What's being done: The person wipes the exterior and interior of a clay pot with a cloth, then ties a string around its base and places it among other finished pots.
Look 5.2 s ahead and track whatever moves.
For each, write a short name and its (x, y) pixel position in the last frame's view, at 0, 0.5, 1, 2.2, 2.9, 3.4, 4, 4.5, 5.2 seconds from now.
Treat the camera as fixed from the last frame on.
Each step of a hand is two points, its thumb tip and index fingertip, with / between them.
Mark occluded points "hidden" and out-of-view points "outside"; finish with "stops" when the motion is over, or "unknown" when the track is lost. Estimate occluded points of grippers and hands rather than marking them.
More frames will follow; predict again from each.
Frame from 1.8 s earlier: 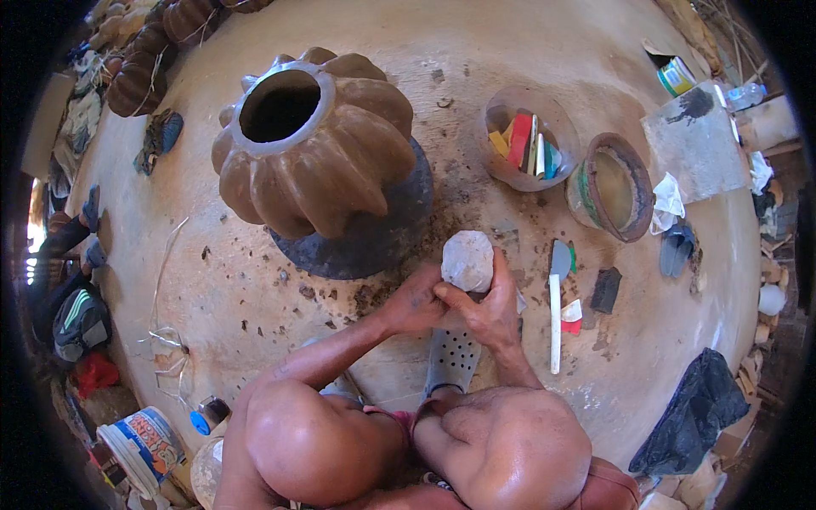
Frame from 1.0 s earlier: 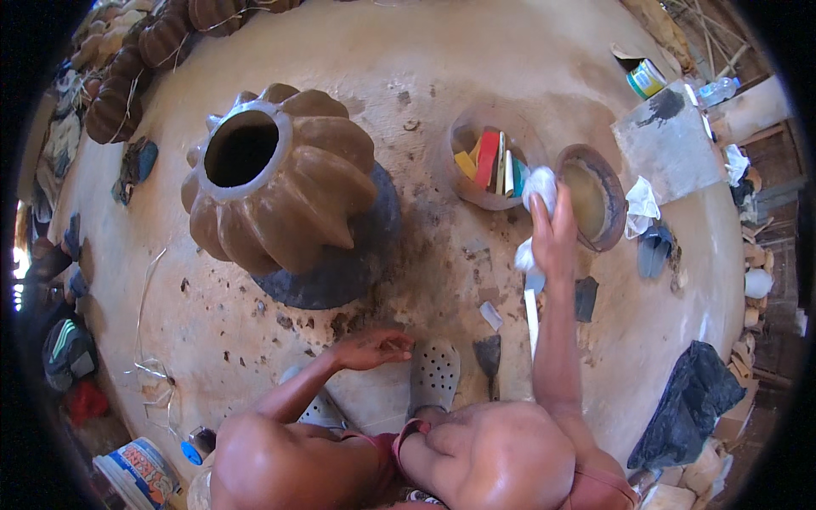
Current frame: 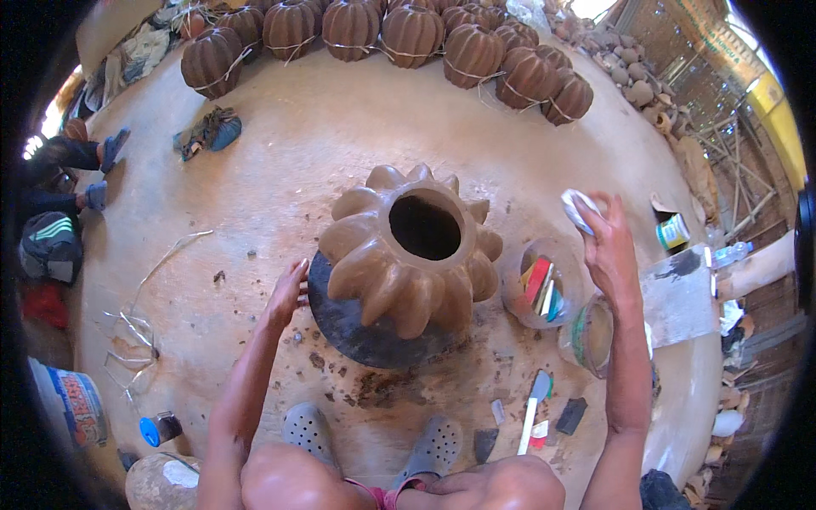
white wiping cloth: (579, 210) (448, 195) (457, 211) (469, 232) (465, 235) (464, 231) (486, 225) (483, 262) (508, 238)
ribbed wet brown clay pot: (411, 249) (411, 251) (428, 260) (410, 265) (430, 264) (428, 254) (427, 249) (417, 263) (420, 262)
dark round pottery turntable: (376, 312) (385, 305) (388, 297) stops
left hand: (306, 261)/(308, 264) (336, 244)/(335, 253) (401, 390)/(397, 390) (327, 290)/(324, 301) (405, 386)/(409, 395) (415, 394)/(425, 414) (364, 343)/(368, 349) (350, 334)/(361, 341) (372, 352)/(376, 359)
right hand: (590, 231)/(579, 203) (479, 213)/(444, 196) (489, 231)/(462, 212) (492, 239)/(486, 235) (489, 245)/(484, 240) (489, 243)/(484, 236) (517, 243)/(492, 223) (513, 290)/(498, 268) (472, 253)/(483, 252)

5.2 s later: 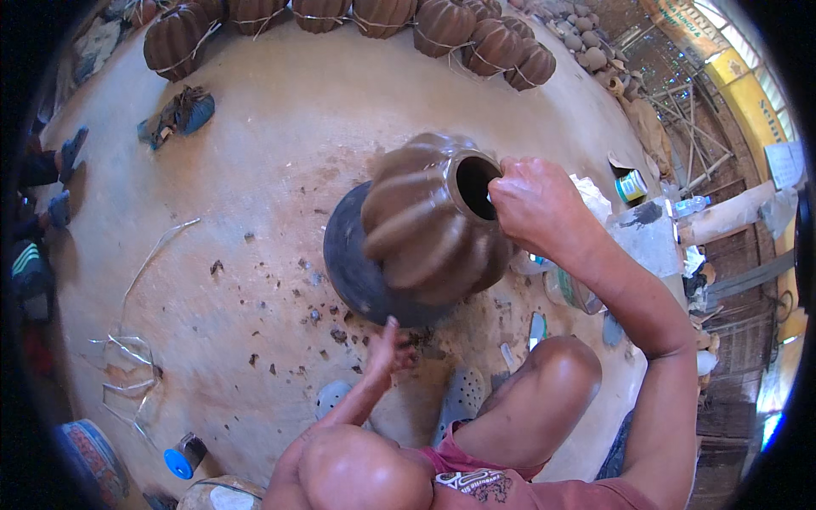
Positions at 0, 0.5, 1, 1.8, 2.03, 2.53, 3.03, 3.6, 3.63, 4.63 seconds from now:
white wiping cloth: (539, 191) (556, 175) (519, 229) (511, 257) (466, 280) (528, 249) (497, 274) (493, 286) (512, 279) (443, 289)
ribbed wet brown clay pot: (436, 221) (442, 216) (401, 213) (363, 205) (358, 206) (358, 204) (368, 214) (377, 203) (378, 203) (361, 212)
dark round pottery turntable: (386, 258) (388, 260) (383, 277) (382, 286) (387, 284) (383, 284) (389, 289) (394, 283) stops
left hand: (389, 316)/(387, 324) (357, 297)/(334, 293) (333, 275)/(317, 265) (317, 273)/(318, 274) (322, 273)/(322, 273) (325, 288)/(321, 282) (342, 295)/(331, 286) (343, 298)/(341, 291) (344, 299)/(343, 294) (344, 296)/(346, 296)
right hand: (511, 204)/(517, 203) (574, 185)/(558, 162) (538, 255)/(524, 231) (513, 282)/(509, 257) (469, 302)/(463, 281) (540, 277)/(540, 249) (496, 297)/(496, 270) (496, 296)/(484, 275) (512, 293)/(501, 270) (455, 301)/(441, 285)

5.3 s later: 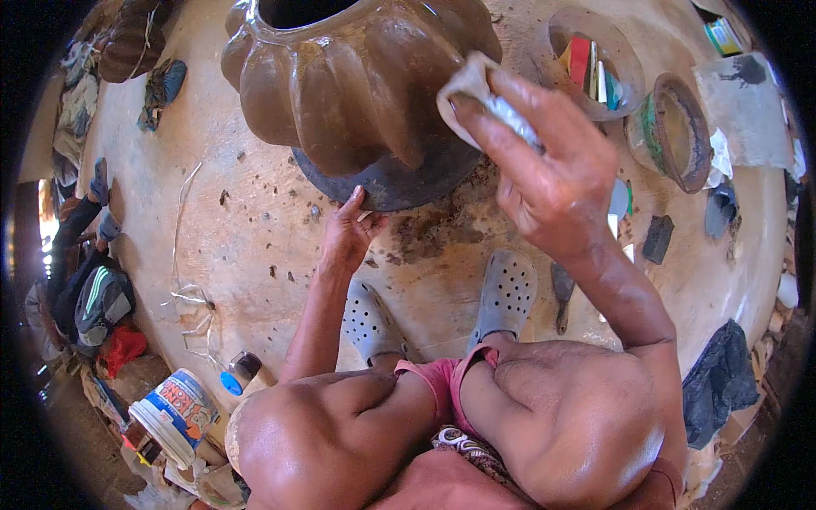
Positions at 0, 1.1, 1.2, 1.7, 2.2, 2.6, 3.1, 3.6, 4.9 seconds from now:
white wiping cloth: (478, 105) (584, 69) (602, 61) (424, 22) (516, 99) (482, 73) (519, 116) (462, 95) (422, 32)
ribbed wet brown clay pot: (357, 70) (333, 72) (337, 67) (339, 58) (337, 61) (314, 67) (329, 72) (330, 76) (319, 85)
dark round pottery turntable: (389, 156) (403, 147) (400, 143) (389, 156) (395, 155) (387, 155) (398, 152) (393, 160) (395, 160)
left hand: (355, 187)/(367, 188) (335, 192)/(343, 190) (336, 189)/(347, 188) (318, 170)/(317, 165) (322, 174)/(320, 169) (321, 176)/(319, 171) (327, 179)/(324, 173) (332, 180)/(338, 176) (363, 188)/(367, 186)
right hand: (507, 149)/(459, 99) (591, 70)/(592, 70) (610, 72)/(605, 65) (511, 48)/(437, 10) (536, 117)/(497, 81) (511, 115)/(467, 80) (533, 128)/(505, 102) (479, 124)/(465, 111) (525, 92)/(489, 41)

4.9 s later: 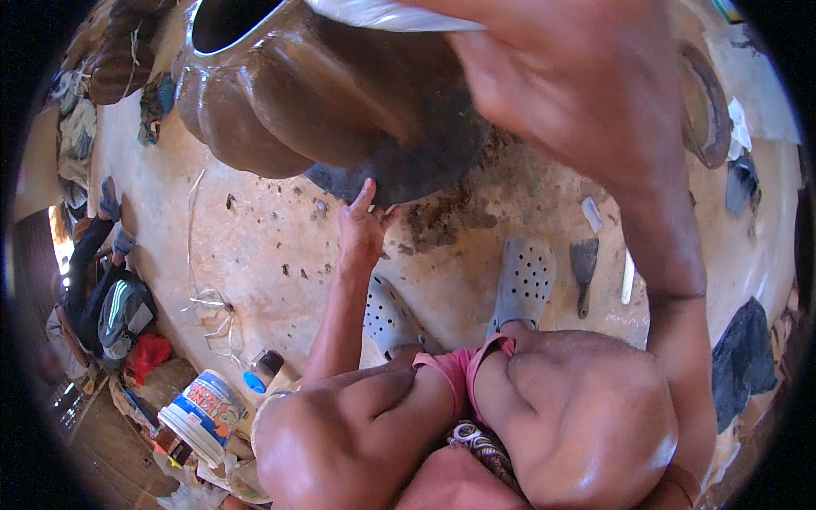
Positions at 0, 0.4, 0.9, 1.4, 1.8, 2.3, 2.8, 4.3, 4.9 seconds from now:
white wiping cloth: (383, 13) (474, 76) (490, 19) (442, 112) (336, 27) (446, 115) (379, 8) (481, 21) (442, 101)
ribbed wet brown clay pot: (310, 79) (308, 83) (323, 70) (323, 66) (294, 79) (309, 74) (297, 72) (303, 67) (303, 69)
dark round pottery turntable: (398, 147) (401, 148) (405, 141) (402, 140) (384, 160) (405, 139) (391, 151) (403, 135) (408, 127)
left hand: (366, 180)/(372, 176) (365, 180)/(371, 177) (374, 182)/(375, 177) (379, 182)/(383, 177) (394, 183)/(393, 182) (404, 180)/(408, 177) (397, 181)/(411, 183) (371, 184)/(386, 180) (385, 183)/(403, 181)
right hand: (520, 68)/(465, 11) (492, 108)/(468, 79) (539, 47)/outside (472, 129)/(444, 111) (437, 57)/(376, 18) (466, 145)/(440, 120) (449, 51)/(387, 4) (521, 83)/(483, 27) (454, 141)/(431, 102)

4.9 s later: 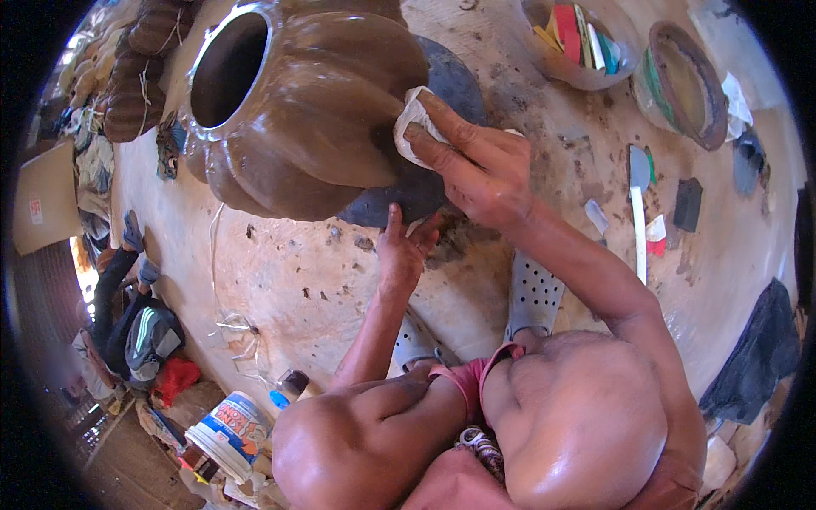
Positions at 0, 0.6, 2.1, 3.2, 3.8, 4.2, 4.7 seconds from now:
white wiping cloth: (420, 127) (360, 86) (397, 126) (424, 156) (427, 138) (434, 147) (509, 94)
ribbed wet brown clay pot: (303, 105) (284, 105) (309, 108) (330, 87) (302, 100) (305, 105) (327, 95)
dark round pottery turntable: (408, 150) (400, 169) (410, 155) (410, 164) (401, 151) (406, 151) (407, 157)
left hand: (391, 205)/(409, 201) (394, 205)/(411, 200) (407, 206)/(426, 205) (398, 210)/(414, 209) (390, 212)/(409, 205) (399, 211)/(415, 207) (426, 205)/(439, 206)
right hand: (438, 162)/(407, 131) (432, 136)/(384, 108) (410, 170)/(385, 135) (457, 196)/(405, 165) (468, 188)/(429, 152) (456, 192)/(430, 163) (521, 131)/(488, 90)

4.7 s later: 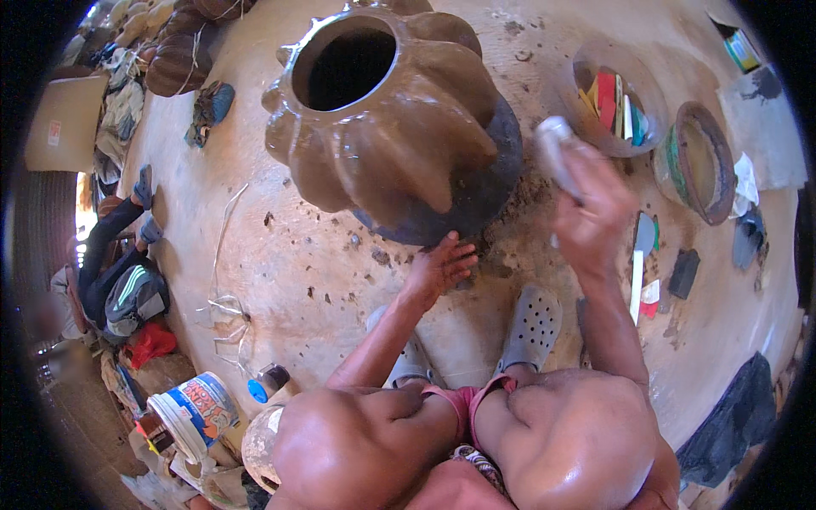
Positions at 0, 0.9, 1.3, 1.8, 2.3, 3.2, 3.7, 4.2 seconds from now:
white wiping cloth: (556, 150) (437, 132) (497, 189) (440, 169) (488, 199) (452, 196) (548, 163) (465, 190)
ribbed wet brown clay pot: (380, 108) (365, 110) (370, 113) (364, 116) (362, 110) (351, 115) (390, 108) (388, 107)
dark round pottery turntable: (440, 185) (424, 198) (443, 179) (448, 178) (444, 173) (448, 168) (434, 189) (435, 189)
left hand: (449, 233)/(458, 237) (414, 228)/(435, 229) (421, 230)/(440, 231) (425, 227)/(445, 225) (420, 228)/(437, 231) (372, 218)/(384, 218) (408, 227)/(423, 226) (393, 226)/(411, 223)
right hand: (558, 184)/(540, 143) (485, 203)/(451, 157) (509, 216)/(492, 185) (449, 214)/(432, 176) (510, 220)/(487, 193) (469, 219)/(447, 195) (556, 191)/(543, 130) (480, 220)/(455, 177)

